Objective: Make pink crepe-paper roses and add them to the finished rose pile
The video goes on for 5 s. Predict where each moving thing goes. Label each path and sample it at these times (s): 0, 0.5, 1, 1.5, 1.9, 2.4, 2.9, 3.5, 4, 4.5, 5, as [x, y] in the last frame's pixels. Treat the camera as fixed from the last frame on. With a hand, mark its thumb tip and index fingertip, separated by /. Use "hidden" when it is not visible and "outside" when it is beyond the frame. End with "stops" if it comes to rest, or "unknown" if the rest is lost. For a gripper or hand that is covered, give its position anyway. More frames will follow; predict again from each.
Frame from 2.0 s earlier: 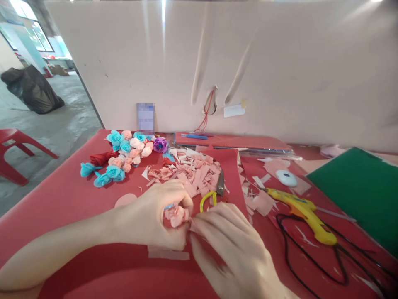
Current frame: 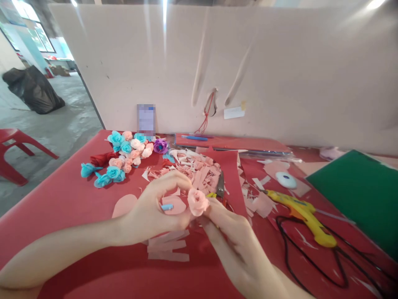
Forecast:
pink crepe-paper rose: [198, 202] [199, 210] [214, 194] [208, 207] [213, 240] [204, 277] [199, 276] [194, 276] [194, 279] [194, 268] [188, 261]
left hand: [194, 208]/[192, 203] [191, 217]/[195, 201] [195, 205]/[203, 203] [199, 208]/[197, 217] [199, 237]/[197, 248] [193, 250]/[193, 264] [188, 250]/[195, 261] [189, 251]/[190, 266] [185, 254]/[192, 269] [198, 257]/[195, 264] [190, 251]/[190, 265]
right hand: [205, 217]/[204, 237] [205, 211]/[195, 230] [200, 204]/[192, 220] [194, 213]/[203, 236] [199, 228]/[195, 249] [200, 228]/[197, 257] [218, 238]/[208, 265] [215, 245]/[208, 278] [215, 246]/[204, 275] [212, 242]/[206, 268] [206, 245]/[208, 267]

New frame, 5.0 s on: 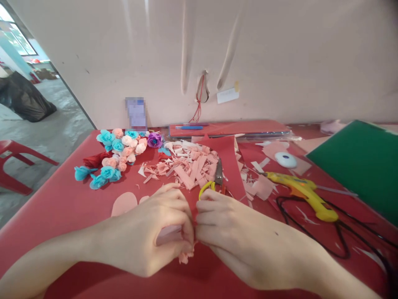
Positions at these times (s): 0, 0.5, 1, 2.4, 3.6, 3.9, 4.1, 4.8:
pink crepe-paper rose: [185, 253] [189, 238] [188, 236] [178, 196] [192, 186] [194, 183] [193, 186] [204, 194]
left hand: [186, 244]/[186, 258] [190, 219]/[203, 231] [191, 218]/[196, 228] [186, 201]/[170, 206] [185, 187]/[185, 196] [184, 191]/[185, 196] [185, 193]/[184, 199] [187, 200]/[183, 209]
right hand: [204, 236]/[207, 257] [210, 223]/[200, 246] [207, 223]/[199, 250] [193, 199]/[184, 207] [196, 199]/[205, 220] [194, 198]/[211, 217] [194, 201]/[209, 219] [205, 203]/[206, 215]

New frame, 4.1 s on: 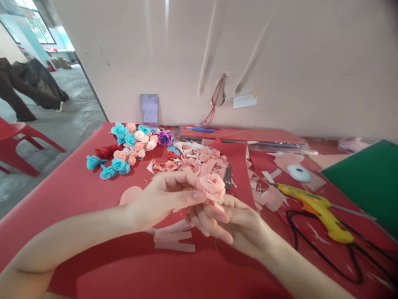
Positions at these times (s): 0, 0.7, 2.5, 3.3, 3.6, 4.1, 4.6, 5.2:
pink crepe-paper rose: [213, 188] [224, 197] [207, 207] [203, 195] [204, 190] [203, 190] [216, 170] [212, 174]
left hand: [204, 193]/[204, 199] [206, 201]/[203, 209] [197, 200]/[196, 210] [195, 187]/[198, 196] [192, 183]/[199, 189] [190, 184]/[198, 190] [190, 179]/[194, 184] [180, 198]/[182, 206]
right hand: [213, 203]/[226, 223] [225, 206]/[222, 218] [228, 203]/[221, 221] [224, 200]/[207, 200] [225, 195]/[205, 195] [223, 196]/[211, 199] [229, 183]/[219, 187] [226, 182]/[219, 187]

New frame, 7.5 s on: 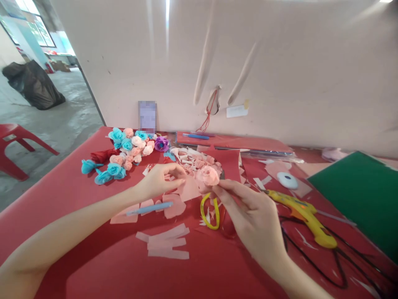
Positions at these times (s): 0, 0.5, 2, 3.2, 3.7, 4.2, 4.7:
pink crepe-paper rose: [209, 175] [202, 182] [209, 197] [202, 217] [208, 190] [200, 198] [195, 196]
pink crepe-paper petal: [190, 186] [188, 194] [195, 195] [212, 209] [196, 201] [196, 216] [194, 214]
left hand: [181, 180]/[184, 179] [191, 192]/[197, 177] [200, 203]/[209, 210] [204, 216]/[214, 226] [197, 203]/[196, 202] [201, 214]/[183, 212] [189, 208]/[169, 200]
right hand: [217, 186]/[209, 195] [203, 192]/[195, 197] [201, 204]/[195, 208] [206, 214]/[197, 217] [202, 207]/[203, 209] [201, 217]/[207, 212] [189, 226]/[187, 221]

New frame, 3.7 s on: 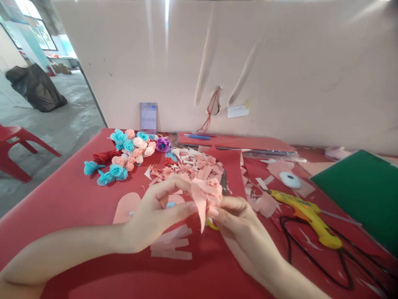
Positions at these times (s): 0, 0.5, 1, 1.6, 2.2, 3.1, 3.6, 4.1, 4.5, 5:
pink crepe-paper rose: [210, 191] [203, 198] [198, 197] [212, 209] [212, 208] [229, 233] [214, 261] [200, 242] [191, 224] [195, 207]
pink crepe-paper petal: [200, 202] [202, 216] [200, 214] [203, 216] [205, 218] [213, 216] [214, 242] [203, 224] [201, 219] [189, 214]
left hand: [199, 203]/[199, 202] [204, 215]/[186, 213] [192, 208]/[172, 201] [199, 212]/[188, 211] [201, 219]/[189, 224] [202, 204]/[201, 202] [206, 226]/[200, 240] [208, 273]/[211, 240] [200, 228]/[201, 228] [202, 224]/[204, 187]
right hand: [205, 208]/[206, 209] [204, 217]/[210, 212] [192, 226]/[190, 222] [202, 224]/[201, 227] [207, 222]/[200, 223] [212, 215]/[205, 229] [220, 223]/[209, 230] [218, 224]/[205, 235] [211, 222]/[200, 240] [201, 218]/[194, 232]

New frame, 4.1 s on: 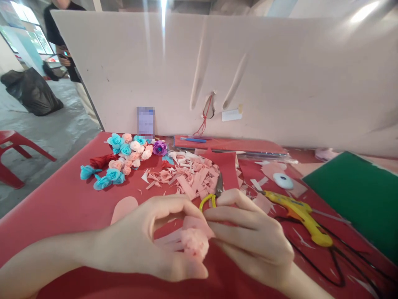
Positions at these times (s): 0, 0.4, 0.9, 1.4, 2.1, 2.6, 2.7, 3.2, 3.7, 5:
pink crepe-paper rose: [195, 243] [186, 226] [191, 209] [180, 215] [179, 233] [175, 224] [174, 224] [180, 221] [178, 215] [187, 249]
pink crepe-paper petal: [198, 225] [196, 221] [184, 216] [193, 223] hidden hidden hidden hidden hidden hidden
left hand: [202, 272]/[205, 240] [195, 229]/[196, 229] [197, 225]/[198, 189] [188, 226]/[199, 199] [172, 235]/[208, 242] [175, 234]/[203, 222] [175, 232]/[204, 225] [176, 230]/[206, 223] [178, 229]/[204, 211] [191, 221]/[188, 237]
right hand: [213, 225]/[200, 236] [206, 224]/[195, 241] [197, 220]/[189, 234] [195, 225]/[190, 245] [196, 234]/[186, 253] [205, 233]/[189, 240] [208, 236]/[188, 237] [197, 223]/[200, 251] [208, 234]/[190, 222] [209, 221]/[204, 245]

